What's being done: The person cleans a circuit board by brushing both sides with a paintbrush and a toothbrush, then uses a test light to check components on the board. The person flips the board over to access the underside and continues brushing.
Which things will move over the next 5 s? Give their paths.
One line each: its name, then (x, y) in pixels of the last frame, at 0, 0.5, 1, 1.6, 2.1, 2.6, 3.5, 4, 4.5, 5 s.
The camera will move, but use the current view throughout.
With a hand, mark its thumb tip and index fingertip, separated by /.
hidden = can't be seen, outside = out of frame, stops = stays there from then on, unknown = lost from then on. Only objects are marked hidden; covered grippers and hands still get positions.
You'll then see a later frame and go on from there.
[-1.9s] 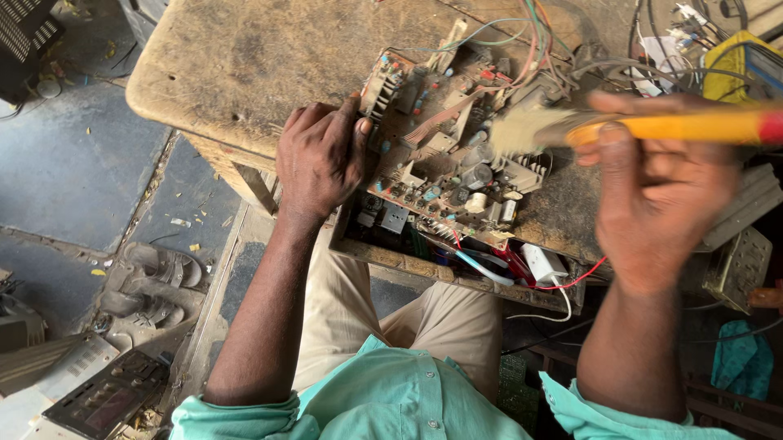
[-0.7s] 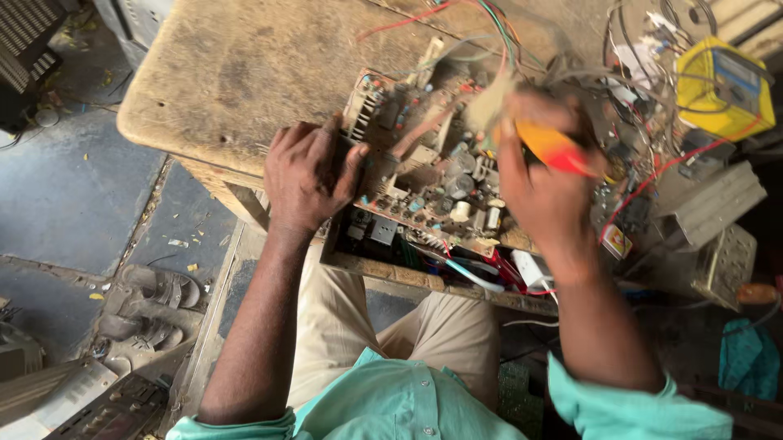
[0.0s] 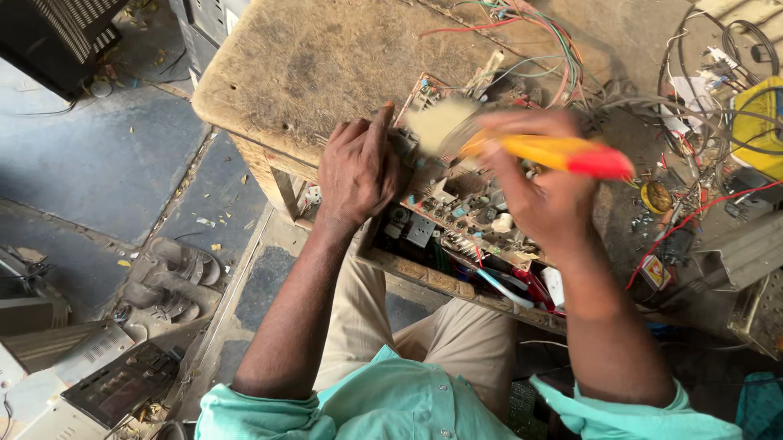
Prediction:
paintbrush with yellow and red handle: (504, 144) (602, 94) (641, 209) (600, 176) stops
dusty circuit board with wires: (483, 171) (487, 154) (487, 150) (489, 158) (487, 166) (488, 168) (485, 158) stops
left hand: (387, 152)/(386, 105) (394, 151)/(393, 108) (403, 155)/(393, 105) (409, 158)/(402, 100) (416, 157)/(403, 106) (418, 156)/(404, 108) (411, 154)/(399, 107) (408, 153)/(405, 107) (412, 156)/(408, 109) (405, 159)/(404, 120)
right hand: (491, 131)/(499, 119) (590, 102)/(604, 91) (626, 236)/(625, 209) (470, 167)/(462, 136) (445, 158)/(449, 157) (442, 156)/(457, 156) (447, 123)/(451, 124) (531, 167)/(567, 116) (483, 305)/(560, 276) (486, 294)/(560, 278)

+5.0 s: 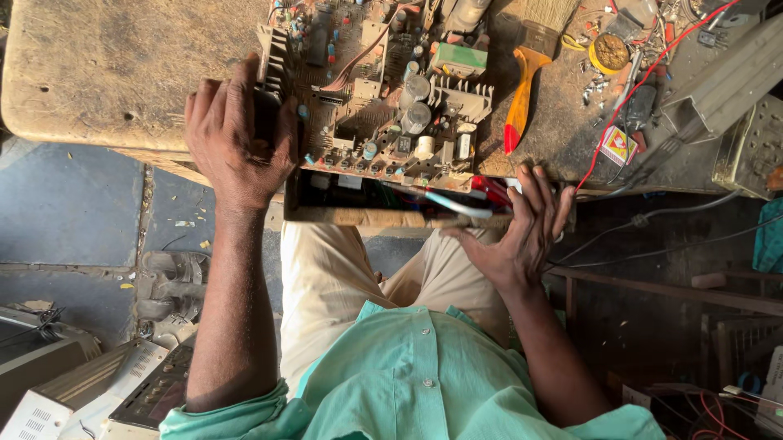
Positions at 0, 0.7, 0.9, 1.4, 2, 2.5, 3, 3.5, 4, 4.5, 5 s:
paintbrush with yellow and red handle: (531, 59) (531, 59) (537, 51) (599, 34) (433, 48) (330, 4) outside outside (575, 89) (470, 194) (510, 249)
dusty circuit board with wires: (382, 71) (385, 75) (379, 74) (380, 75) (376, 85) (367, 86) (377, 77) (370, 69) (373, 74) (378, 86) (376, 85)
wooden drawer: (422, 205) (416, 188) (416, 188) hidden hidden hidden hidden hidden hidden hidden hidden
left hand: (282, 109)/(250, 59) (289, 105)/(238, 51) (288, 105)/(231, 56) (286, 104)/(234, 61) (280, 108)/(231, 69) (278, 107)/(225, 66) (276, 103)/(228, 70) (274, 104)/(230, 67) (278, 105)/(234, 72) (286, 116)/(245, 83) (280, 115)/(244, 81)
right hand: (443, 225)/(513, 185) (506, 141)/(538, 134) (527, 116)/(550, 122) (580, 18)/(604, 16) (409, 66)/(421, 55) (311, 24)/(312, 12) outside outside (549, 100)/(565, 100) (449, 217)/(467, 191) (481, 246)/(523, 226)

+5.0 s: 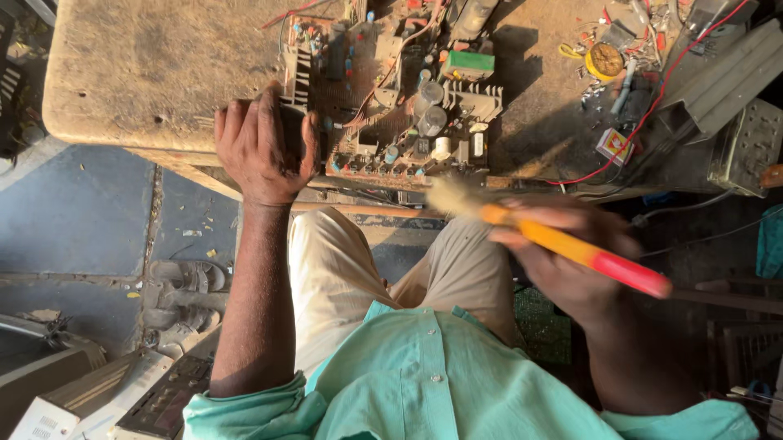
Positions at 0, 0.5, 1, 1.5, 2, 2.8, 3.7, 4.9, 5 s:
paintbrush with yellow and red handle: (526, 227) (591, 157) (602, 139) (564, 102) (490, 75) (549, 62) (463, 36) (601, 80) (592, 81)
dusty circuit board with wires: (395, 86) (391, 77) (392, 78) (339, 25) (343, 27) (352, 23) (375, 35) (371, 45) (373, 37)
left hand: (305, 113)/(273, 81) (299, 107)/(262, 69) (427, 188)/(447, 154) (316, 155)/(271, 69) (362, 152)/(267, 60) (333, 162)/(276, 40) (328, 157)/(297, 38) (338, 165)/(276, 41) (341, 140)/(261, 35)
right hand: (496, 232)/(537, 211) (592, 165)/(607, 152) (595, 136)/(621, 125) (548, 102)/(572, 81) (474, 85)/(491, 72) (540, 70)/(571, 50) (448, 62)/(464, 50) (575, 93)/(598, 74) (570, 97)/(591, 83)

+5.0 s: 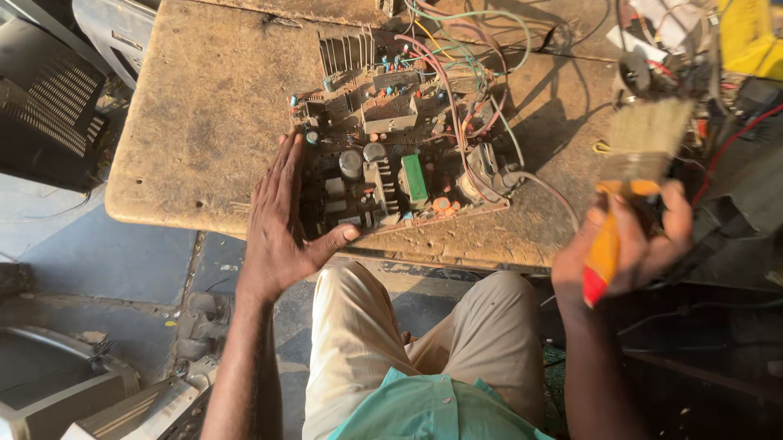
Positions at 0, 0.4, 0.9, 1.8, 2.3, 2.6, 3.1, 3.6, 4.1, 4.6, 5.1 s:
paintbrush with yellow and red handle: (624, 196) (647, 226) (595, 232) (428, 185) (548, 215) (643, 359) (555, 378) (506, 283) (505, 291) (626, 392) (669, 406)
dusty circuit board with wires: (399, 138) (393, 117) (388, 146) (366, 154) (376, 154) (390, 158) (385, 136) (389, 147) (386, 142) (391, 146) (394, 135)
left hand: (363, 234)/(294, 135) (351, 234)/(280, 140) (356, 252)/(284, 162) (316, 241)/(245, 151) (346, 241)/(263, 154) (366, 248)/(280, 159) (400, 221)/(355, 155) (385, 230)/(318, 151) (383, 228)/(323, 153) (415, 218)/(345, 165) (518, 172)/(473, 123)
right hand: (601, 207)/(623, 197) (625, 254)/(663, 239) (586, 241)/(607, 235) (421, 194)/(412, 187) (538, 221)/(549, 226) (625, 370)/(658, 385) (537, 390)/(560, 400) (500, 291)/(516, 294) (497, 281)/(522, 288) (614, 399)/(652, 417) (657, 412)/(690, 425)

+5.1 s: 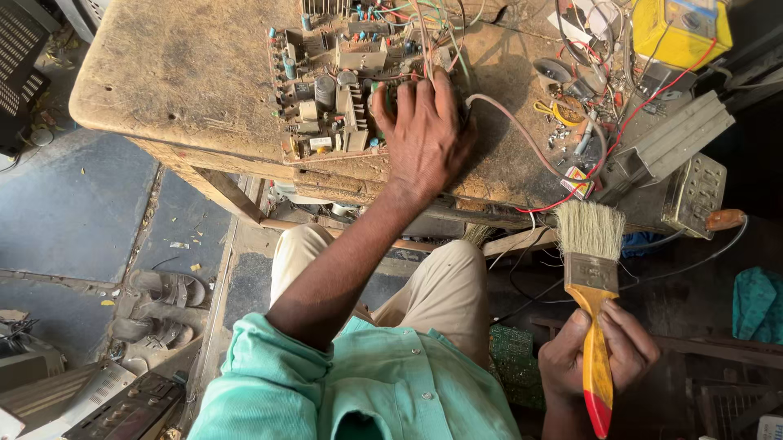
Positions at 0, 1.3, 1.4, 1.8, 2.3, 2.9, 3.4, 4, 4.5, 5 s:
paintbrush with yellow and red handle: (592, 306) (519, 249) (496, 230) (461, 171) (438, 165) (440, 170) (426, 151) (425, 171) (415, 170) (446, 164)
dusty circuit board with wires: (365, 76) (331, 59) (334, 56) (333, 56) (330, 55) (333, 49) (333, 53) (338, 53) (346, 68) (337, 67)
left hand: (471, 117)/(432, 66) (370, 145)/(321, 99) (362, 145)/(321, 91) (341, 149)/(317, 93) (338, 150)/(317, 97) (335, 148)/(317, 95) (333, 150)/(315, 99) (333, 147)/(314, 94) (338, 157)/(320, 104) (335, 155)/(315, 102)
right hand: (582, 312)/(608, 319) (510, 256)/(530, 246) (487, 242)/(507, 228) (449, 163)/(455, 159) (433, 175)/(439, 168) (432, 156)/(441, 151) (419, 153)/(425, 139) (418, 174)/(429, 164) (405, 162)/(411, 148) (439, 151)/(451, 143)

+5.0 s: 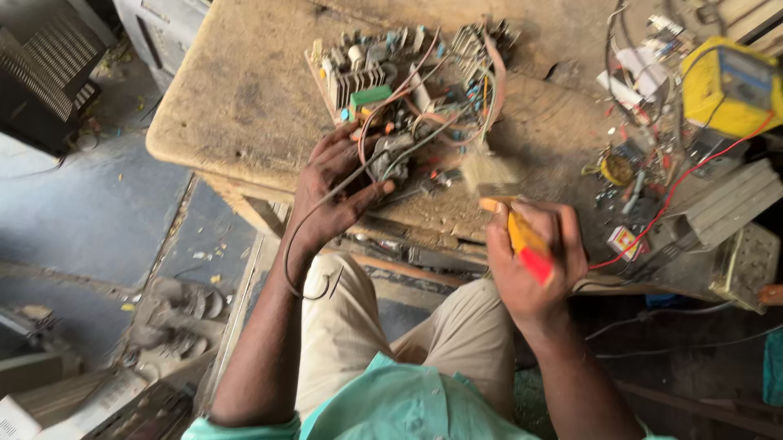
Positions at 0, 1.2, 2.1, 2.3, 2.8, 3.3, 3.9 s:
paintbrush with yellow and red handle: (507, 211) (533, 153) stops
right hand: (503, 199)/(519, 195) (431, 203)/(424, 183) (427, 173)/(428, 174) (429, 178)/(429, 175) (432, 172)/(433, 171) (428, 167)/(425, 168) (421, 180)/(424, 168)

